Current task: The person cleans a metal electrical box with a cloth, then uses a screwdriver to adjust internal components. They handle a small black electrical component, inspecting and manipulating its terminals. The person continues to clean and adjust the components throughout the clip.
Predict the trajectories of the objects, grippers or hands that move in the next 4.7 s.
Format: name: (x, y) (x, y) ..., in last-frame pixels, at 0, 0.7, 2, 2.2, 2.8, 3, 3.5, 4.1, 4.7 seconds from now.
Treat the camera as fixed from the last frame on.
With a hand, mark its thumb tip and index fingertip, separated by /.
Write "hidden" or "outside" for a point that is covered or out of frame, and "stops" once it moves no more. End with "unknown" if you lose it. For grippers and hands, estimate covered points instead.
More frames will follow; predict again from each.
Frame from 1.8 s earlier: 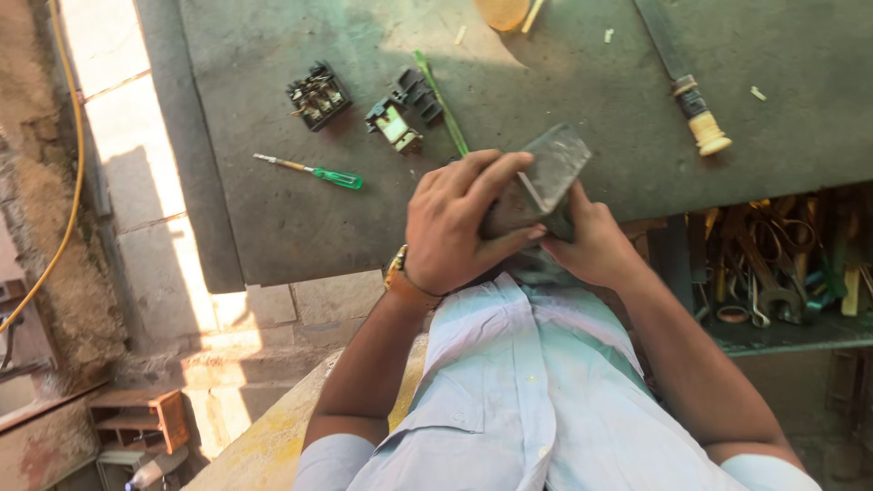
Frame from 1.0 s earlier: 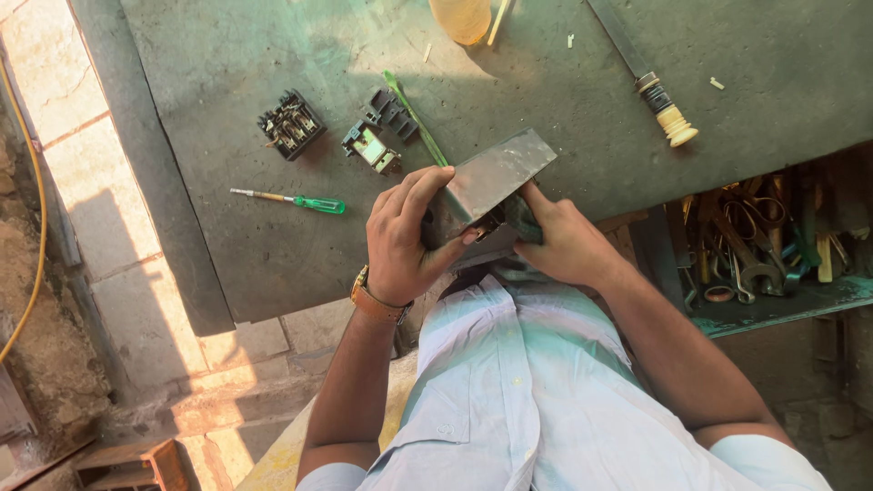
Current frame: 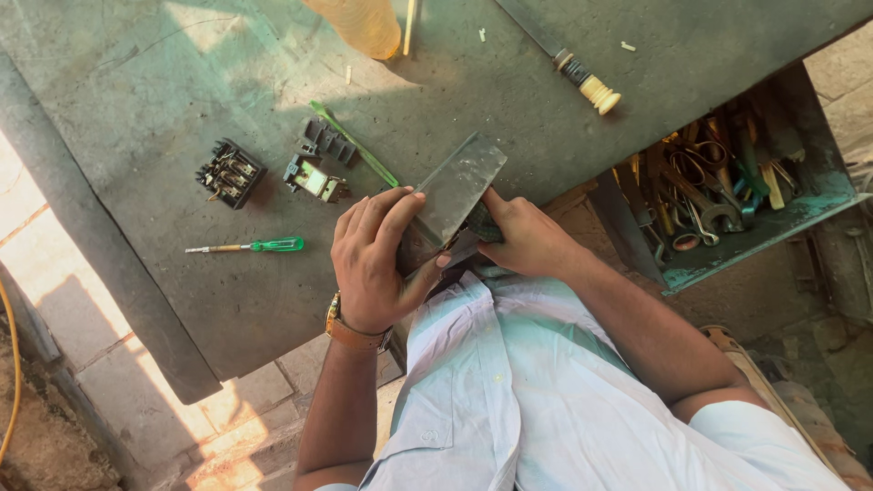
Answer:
dark metal electrical box: (453, 202) (448, 209) (448, 210) (456, 212) (447, 216) (439, 215) (441, 213) (439, 209) (429, 205)
green checked cloth: (484, 229) (493, 233) (501, 233) (497, 242) (503, 251) (504, 244) (500, 253) (499, 249) (496, 232)
left hand: (450, 258)/(415, 199) (457, 270)/(417, 212) (466, 262)/(421, 210) (473, 271)/(431, 219) (467, 277)/(424, 226) (465, 272)/(422, 218) (466, 267)/(425, 213) (464, 266)/(420, 210) (451, 254)/(407, 197)
right hand: (481, 252)/(475, 192) (490, 253)/(479, 200) (498, 255)/(481, 191) (496, 253)/(484, 192) (494, 245)/(486, 187) (505, 246)/(481, 183) (494, 238)/(485, 175) (493, 233)/(484, 173) (497, 228)/(484, 165)

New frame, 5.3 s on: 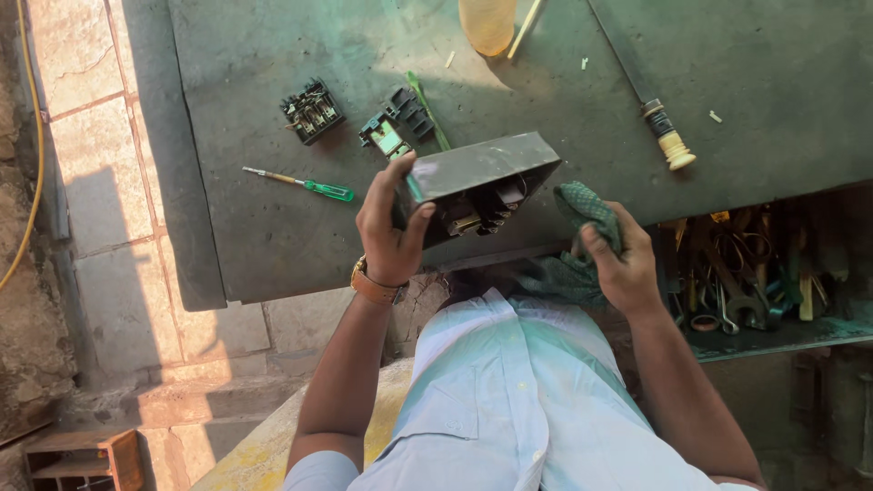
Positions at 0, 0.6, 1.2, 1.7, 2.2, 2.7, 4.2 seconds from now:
dark metal electrical box: (476, 185) (501, 188) (518, 187) (535, 176) (548, 177) (548, 180) (539, 158)
green checked cloth: (580, 243) (611, 254) (550, 245) (552, 249) (555, 242) (554, 242) (549, 237)
left hand: (437, 202)/(408, 156) (403, 184)/(417, 162) (470, 200)/(447, 165) (529, 200)/(479, 153) (553, 214)/(500, 162) (548, 216)/(497, 174) (529, 193)/(497, 128)
right hand: (584, 227)/(581, 217) (607, 239)/(614, 231) (550, 197)/(542, 197) (571, 186)/(571, 176) (565, 168)/(565, 156) (556, 178)/(551, 158) (552, 186)/(551, 171)

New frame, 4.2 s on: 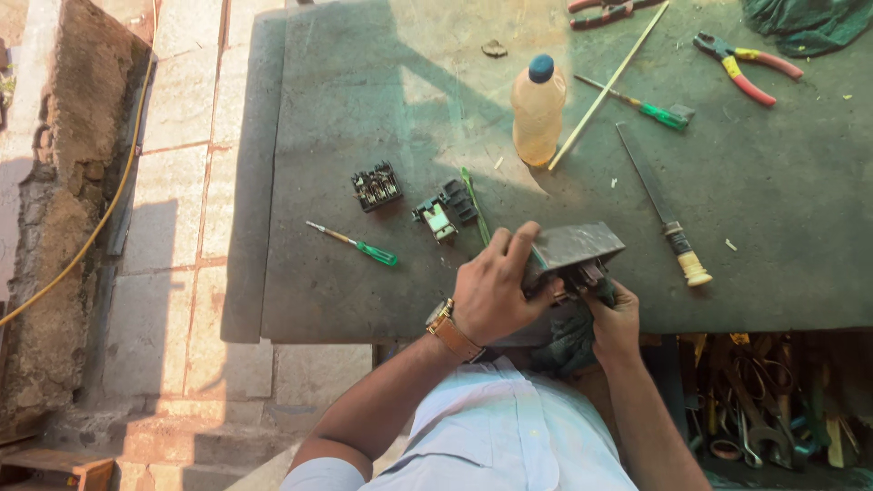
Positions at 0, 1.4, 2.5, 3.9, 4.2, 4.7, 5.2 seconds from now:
dark metal electrical box: (573, 258) (589, 255) (578, 263) (594, 267) (589, 266) (572, 259) (581, 259)
green checked cloth: (573, 330) (583, 336) (572, 337) (582, 348) (580, 347) (582, 352) hidden
left hand: (560, 286)/(539, 228) (573, 261)/(557, 223) (561, 267)/(544, 233) (572, 292)/(567, 243) (562, 286)/(560, 241) (544, 266)/(538, 224) (559, 264)/(550, 221)
right hand: (580, 283)/(580, 270) (569, 294)/(560, 283) (557, 289)/(555, 267) (584, 311)/(561, 290) (589, 320)/(565, 292) (563, 293)/(562, 273) (546, 327)/(543, 291)

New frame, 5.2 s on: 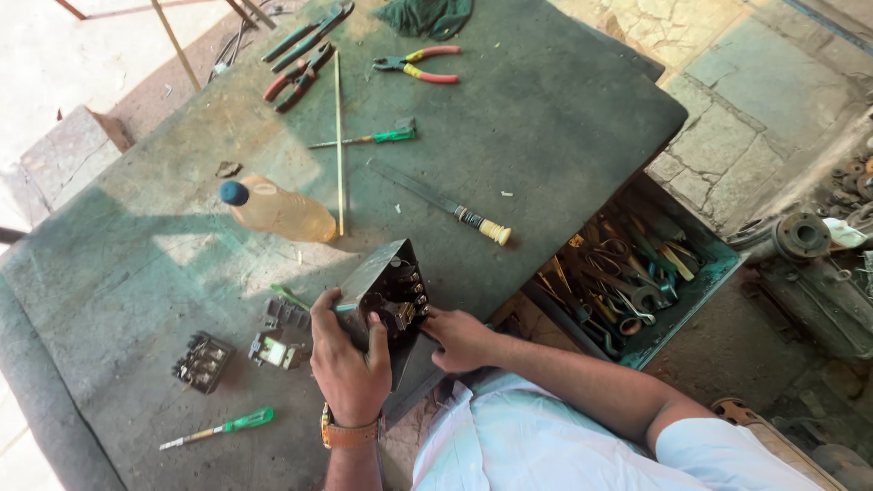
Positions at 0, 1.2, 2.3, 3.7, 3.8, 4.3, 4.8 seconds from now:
dark metal electrical box: (385, 299) (404, 293) (395, 292) (414, 271) (426, 273) stops
green checked cloth: hidden hidden hidden (461, 331) (471, 331) (564, 281) (547, 290)
left hand: (371, 317)/(334, 290) (406, 301)/(365, 276) (388, 300)/(351, 274) (374, 285)/(331, 268) (387, 285)/(348, 265) (387, 282)/(379, 277) (446, 296)/(448, 293)
right hand: (433, 354)/(411, 326) (432, 345)/(419, 323) (420, 390)/(395, 352) (471, 347)/(460, 327) (471, 345)/(468, 324) (572, 259)/(561, 254) (550, 275)/(550, 259)

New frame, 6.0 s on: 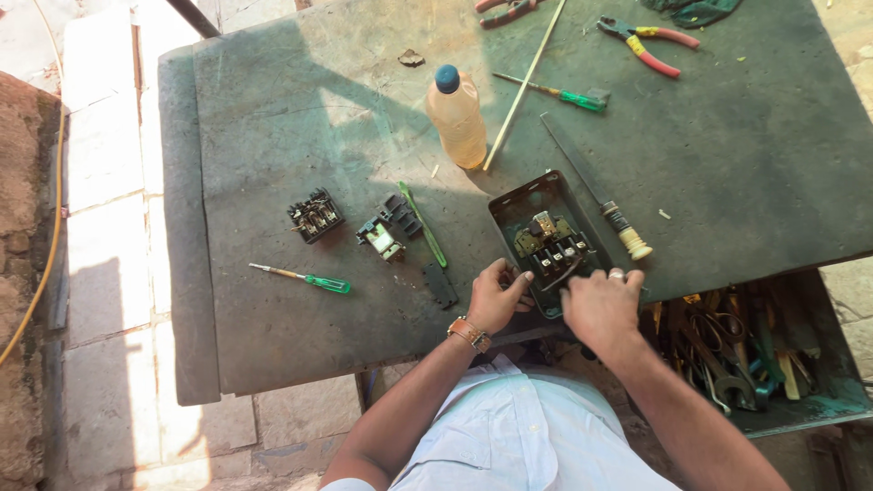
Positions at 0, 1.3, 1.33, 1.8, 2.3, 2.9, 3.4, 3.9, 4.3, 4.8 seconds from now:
left hand: (534, 271)/(524, 277) (524, 271)/(513, 278) (524, 272)/(513, 278) (521, 273)/(509, 280) (519, 274)/(515, 278) (522, 274)/(514, 279) (522, 274)/(515, 277) (521, 273)/(517, 276) (525, 276)/(516, 278) (523, 278)/(505, 262)
right hand: (570, 293)/(583, 297) (531, 311)/(532, 311) (536, 312)/(537, 312) (555, 290)/(556, 283) (543, 305)/(531, 288) (543, 301)/(544, 297) (514, 335)/(539, 308) (533, 334)/(554, 310) (530, 338)/(571, 296) (565, 335)/(595, 301)

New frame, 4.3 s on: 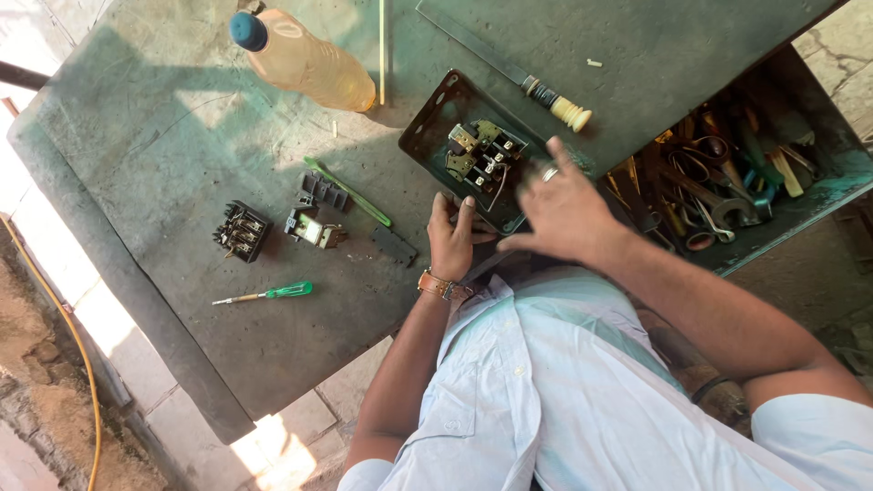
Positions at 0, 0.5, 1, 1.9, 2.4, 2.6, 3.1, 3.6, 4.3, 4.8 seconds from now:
dark metal electrical box: (475, 150) (475, 150) (477, 153) (461, 177) (457, 178) (457, 178) (457, 178) (457, 178) (508, 161) (499, 172)
green checked cloth: (576, 164) hidden hidden (605, 199) (585, 207) (588, 208) (572, 212) (548, 165) (583, 175) (609, 182)
left hand: (471, 193)/(465, 198) (471, 196)/(447, 187) (464, 202)/(424, 173) (477, 233)/(457, 232) (478, 223)/(468, 228) (490, 227)/(482, 224) (490, 180)/(488, 173) (444, 232)/(434, 238) (481, 228)/(456, 218) (471, 226)/(437, 204)
right hand: (503, 252)/(530, 190) (535, 234)/(553, 186) (528, 217)/(531, 209) (615, 181)/(604, 170) (593, 179)/(584, 176) (593, 183)/(585, 170) (575, 192)/(573, 178) (544, 158)/(550, 151) (512, 262)/(512, 247) (621, 138)/(599, 122)

